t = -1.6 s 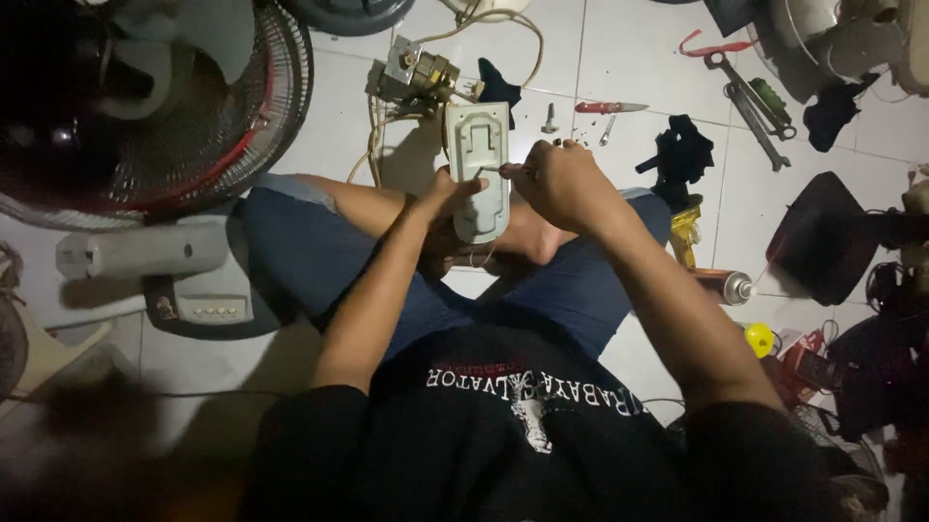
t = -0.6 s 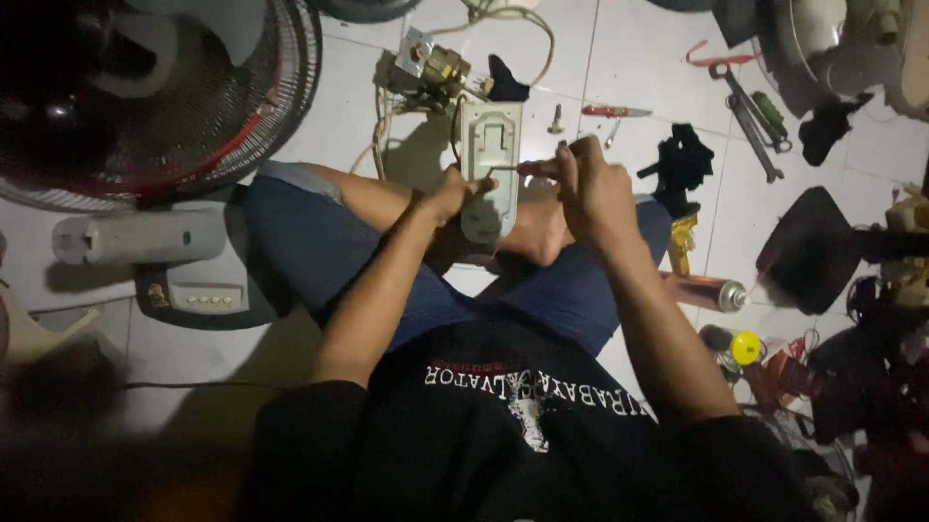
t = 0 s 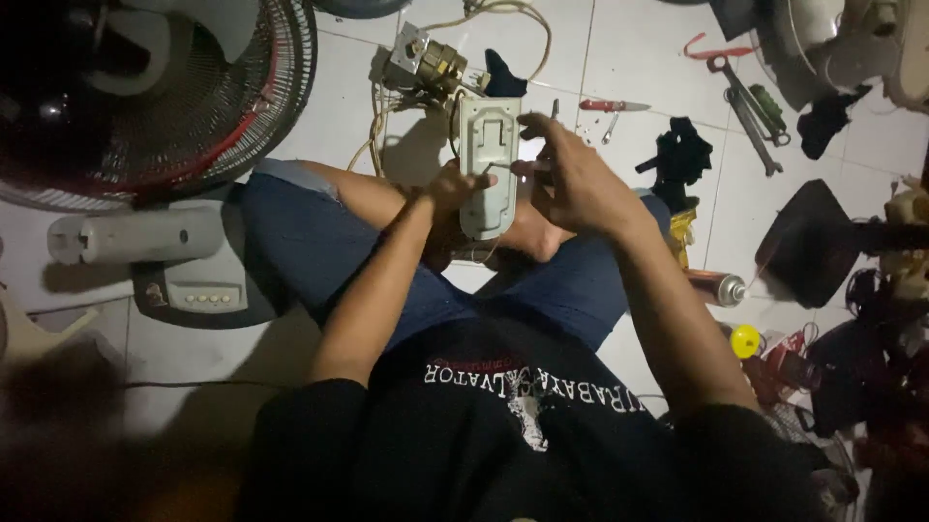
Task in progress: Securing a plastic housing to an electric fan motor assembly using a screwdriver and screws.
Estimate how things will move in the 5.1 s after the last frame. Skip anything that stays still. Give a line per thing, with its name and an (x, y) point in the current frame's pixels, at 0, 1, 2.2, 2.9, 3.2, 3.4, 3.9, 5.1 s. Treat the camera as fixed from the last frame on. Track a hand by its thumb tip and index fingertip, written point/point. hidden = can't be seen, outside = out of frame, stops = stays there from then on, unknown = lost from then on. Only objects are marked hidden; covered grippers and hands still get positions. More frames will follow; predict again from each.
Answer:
red-handled screwdriver: (525, 168) (524, 157) (532, 169) (530, 174) (531, 162) (518, 163) (517, 160) (544, 181)
left hand: (493, 198)/(477, 175) (506, 174)/(473, 165) (491, 178)/(484, 169) (494, 186)/(484, 178) (499, 181)/(476, 166) (500, 181)/(479, 164) (494, 181)/(471, 168) (492, 178)/(472, 176)
right hand: (539, 181)/(523, 117) (541, 147)/(538, 129) (556, 171)/(562, 159) (531, 183)/(551, 167) (535, 163)/(554, 143) (516, 161)/(532, 152) (515, 145)/(551, 130) (565, 194)/(549, 166)

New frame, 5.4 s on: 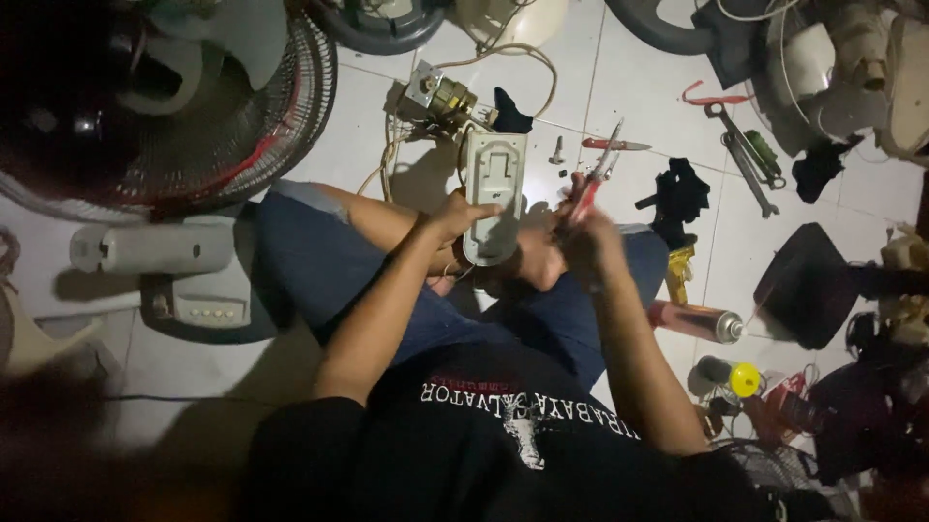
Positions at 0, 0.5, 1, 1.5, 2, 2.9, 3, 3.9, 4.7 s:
white plastic fan housing: (492, 200) (490, 200) (496, 204) (498, 201) (489, 202) (464, 209) (466, 209) (486, 199) (476, 208)
white plastic cover plate: (493, 197) (495, 197) (499, 200) (500, 198) (493, 195) (467, 209) (468, 208) (488, 196) (481, 205)
red-handled screwdriver: (589, 186) (520, 162) (515, 169) (558, 173) (491, 185) (620, 167) (620, 169) (613, 196) (510, 133)
left hand: (513, 212)/(486, 198) (496, 214)/(492, 214) (485, 220)/(479, 228) (500, 218)/(501, 204) (482, 219)/(484, 217) (463, 199)/(466, 207) (462, 202)/(466, 208) (460, 170)/(484, 173) (473, 167)/(457, 165)
right hand: (575, 212)/(557, 194) (501, 203)/(520, 184) (505, 199)/(516, 188) (531, 200)/(546, 194) (507, 207)/(502, 187) (603, 181)/(611, 181) (605, 173)/(611, 182) (583, 193)/(592, 191) (481, 175)/(510, 157)

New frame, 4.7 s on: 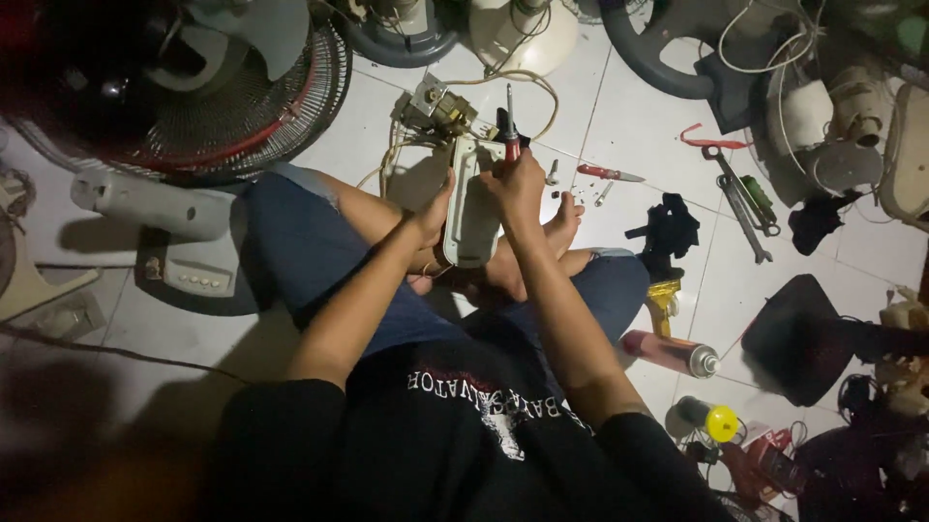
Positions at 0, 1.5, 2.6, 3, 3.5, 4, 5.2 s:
white plastic cover plate: (476, 203) (646, 210) (643, 220) (638, 222) (630, 225) (633, 222) (610, 222)
red-handled screwdriver: (511, 141) (727, 235) (723, 235) (714, 233) (702, 232) (703, 218) (509, 255)
left hand: (467, 159)/(457, 163) (447, 169)/(485, 177) (450, 172)/(482, 174) (460, 212)/(469, 208) (465, 203)/(475, 203) (456, 193)/(468, 201) (454, 167)/(446, 166)
right hand: (480, 177)/(509, 163) (705, 211)/(709, 228) (689, 225)/(695, 221) (677, 229)/(693, 228) (665, 226)/(682, 236) (669, 212)/(678, 222) (477, 270)/(492, 268)

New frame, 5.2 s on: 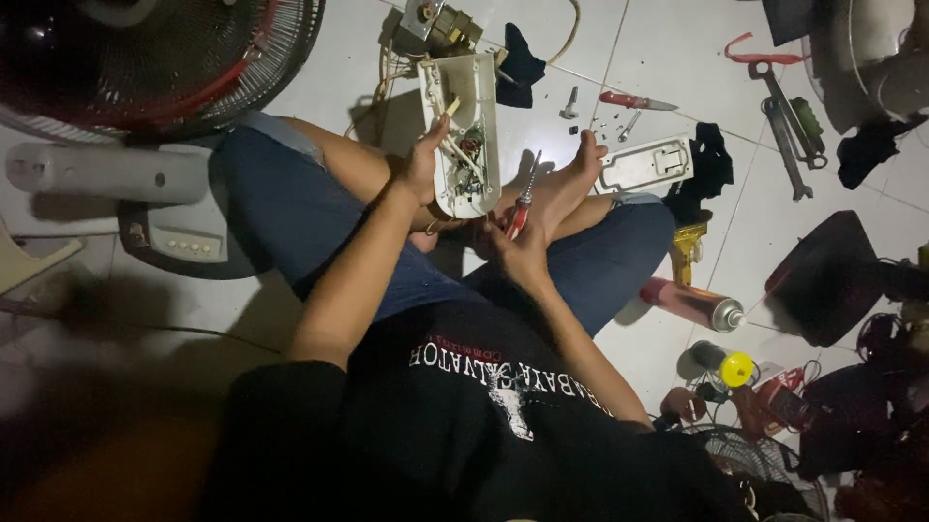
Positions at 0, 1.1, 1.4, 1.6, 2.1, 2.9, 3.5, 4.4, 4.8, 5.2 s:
white plastic fan housing: (460, 136) (459, 136) (460, 139) (462, 139) (465, 138) (474, 142) (474, 143) (479, 144) (483, 136) (491, 131)
red-handled screwdriver: (523, 207) (528, 199) (524, 209) (523, 214) (524, 215) (517, 219) (523, 175) (533, 144) (538, 139) (545, 143)
left hand: (456, 107)/(447, 102) (436, 118)/(463, 113) (449, 100)/(444, 101) (456, 104)/(446, 98) (450, 100)/(449, 97) (461, 110)/(463, 118) (454, 106)/(455, 106) (463, 112)/(459, 113) (462, 182)/(430, 163) (475, 226)/(461, 242)
right hand: (487, 226)/(503, 223) (494, 223)/(509, 219) (492, 233)/(506, 229) (496, 240)/(506, 231) (494, 237)/(506, 232) (492, 244)/(502, 231) (488, 200)/(502, 195) (500, 169)/(513, 166) (500, 163)/(517, 159) (507, 159)/(525, 156)

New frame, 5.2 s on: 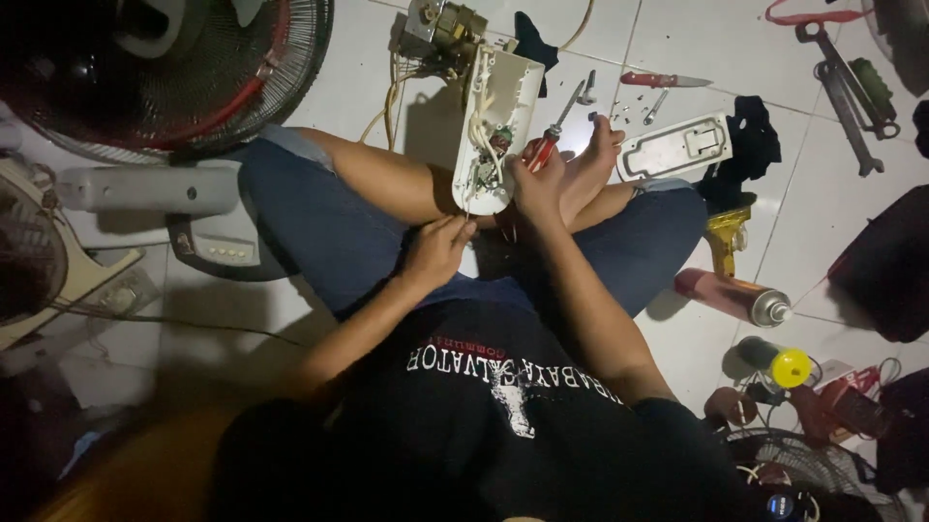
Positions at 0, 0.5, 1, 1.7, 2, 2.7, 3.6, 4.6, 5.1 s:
white plastic fan housing: (495, 130) (501, 133) (501, 132) (505, 124) (490, 136) (498, 136) (497, 138) (508, 147) (514, 148)
red-handled screwdriver: (550, 139) (562, 143) (558, 143) (556, 140) (544, 140) (548, 145) (555, 155) (519, 111) (515, 106)
left hand: (476, 225)/(465, 241) (474, 242)/(466, 261) (472, 227)/(462, 248) (464, 186)/(453, 180) (491, 138)/(460, 113) (476, 127)/(480, 148) (517, 109)/(484, 117) (503, 126)/(476, 79) (520, 131)/(501, 91)
right hand: (512, 158)/(530, 154) (526, 157)/(542, 153) (523, 160)/(536, 155) (521, 155)/(535, 152) (510, 160)/(526, 158) (517, 164)/(529, 160) (528, 172)/(539, 164) (525, 119)/(537, 106) (528, 113)/(531, 101)

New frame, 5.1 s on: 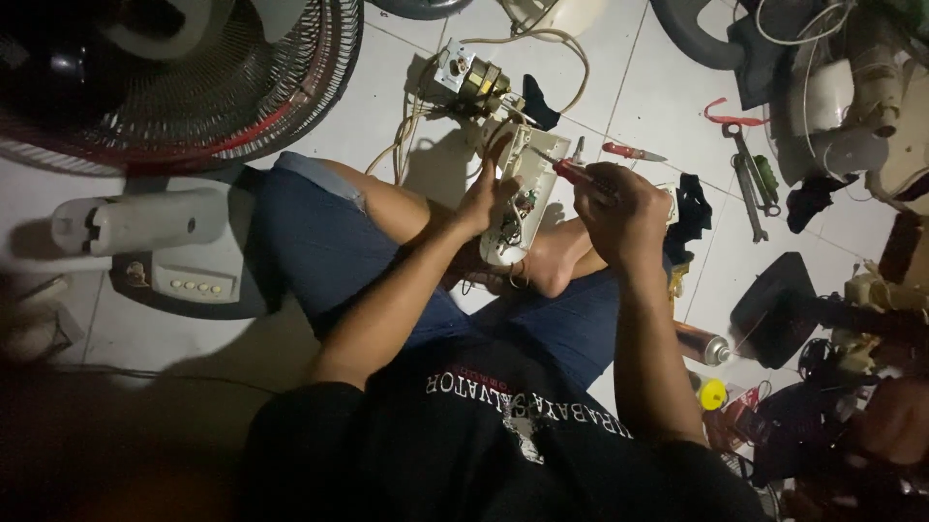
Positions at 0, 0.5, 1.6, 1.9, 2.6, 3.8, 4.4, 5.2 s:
right hand: (582, 179)/(587, 169) (577, 168)/(589, 166) (581, 171)/(567, 137) (577, 155)/(584, 127) (593, 154)/(604, 124) (586, 183)/(584, 132) (581, 180)/(585, 180) (572, 181)/(576, 175)

